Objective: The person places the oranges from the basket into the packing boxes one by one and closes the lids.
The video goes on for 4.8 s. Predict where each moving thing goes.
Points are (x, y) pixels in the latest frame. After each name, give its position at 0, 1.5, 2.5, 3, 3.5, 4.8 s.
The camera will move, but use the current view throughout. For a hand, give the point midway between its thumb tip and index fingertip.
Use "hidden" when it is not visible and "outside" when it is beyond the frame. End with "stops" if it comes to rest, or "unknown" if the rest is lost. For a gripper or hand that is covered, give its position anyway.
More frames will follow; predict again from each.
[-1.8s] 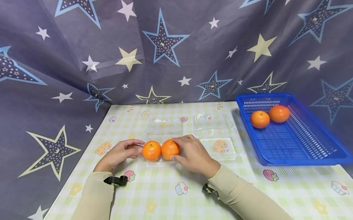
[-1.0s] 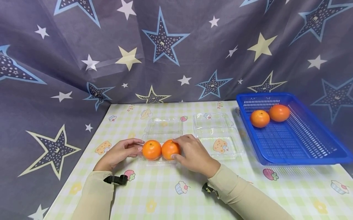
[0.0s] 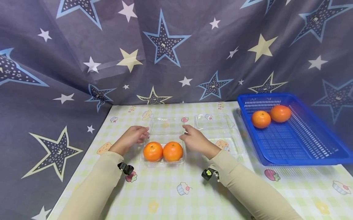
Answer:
clear plastic clamshell box: (165, 140) (163, 138) (163, 140) (163, 143) (162, 147) (162, 152)
left hand: (145, 129) (139, 125) (137, 119) (134, 123) (135, 129) (137, 142)
right hand: (177, 129) (179, 124) (177, 123) (180, 126) (178, 128) (176, 142)

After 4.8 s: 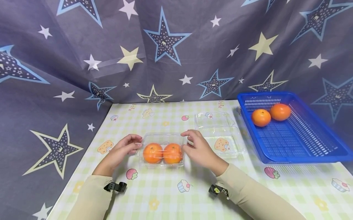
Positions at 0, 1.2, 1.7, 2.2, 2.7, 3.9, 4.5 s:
left hand: (138, 140) (137, 153) (135, 160) stops
right hand: (177, 140) (179, 148) (177, 158) (174, 160) stops

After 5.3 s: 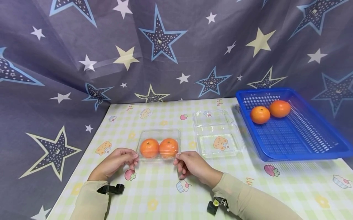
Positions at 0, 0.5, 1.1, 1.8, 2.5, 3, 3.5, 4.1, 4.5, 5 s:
clear plastic clamshell box: (159, 146) (159, 146) (159, 146) (158, 145) (158, 145) (158, 144) (158, 144) (150, 142) stops
orange: (169, 148) (169, 148) (169, 148) (169, 148) (167, 147) (167, 146) (166, 146) (159, 144) stops
left hand: (133, 158) (133, 158) (133, 158) (134, 158) (133, 157) (133, 156) (132, 154) (125, 153) (118, 146) (129, 127)

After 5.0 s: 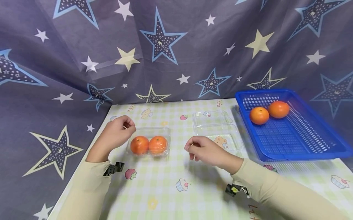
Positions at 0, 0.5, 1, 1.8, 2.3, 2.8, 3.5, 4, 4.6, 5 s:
left hand: (129, 127) (139, 119) (156, 116) (171, 122) (169, 123) (178, 131) (190, 135) (191, 137) (191, 141) (192, 142)
right hand: (182, 149) (193, 133) (206, 120) (224, 110) (231, 108) (235, 107) (241, 107) (246, 108) (251, 106) (251, 107)

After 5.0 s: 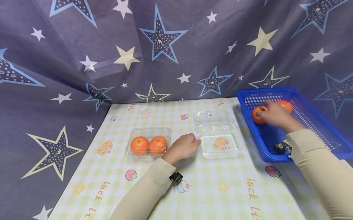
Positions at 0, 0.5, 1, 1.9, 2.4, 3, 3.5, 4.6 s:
clear plastic clamshell box: (218, 134) (214, 135) (211, 135) (206, 136) stops
orange: (259, 115) (259, 115) (259, 115) (260, 117) (260, 120) (261, 121) (263, 123) (271, 115)
left hand: (193, 142) (187, 144) (185, 145) (181, 144) stops
right hand: (253, 107) (254, 107) (253, 110) (254, 116) (254, 118) (253, 121) (254, 123) (261, 114)

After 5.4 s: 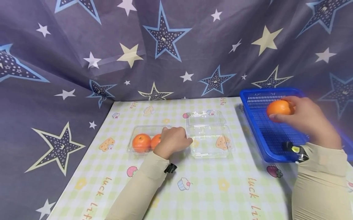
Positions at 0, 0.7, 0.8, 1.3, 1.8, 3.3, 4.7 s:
orange: (279, 111) (268, 112) (266, 112) (254, 117) (245, 121) (230, 130) (221, 136)
right hand: (268, 108) (258, 110) (256, 111) (244, 117) (236, 121) (222, 129) (213, 135)

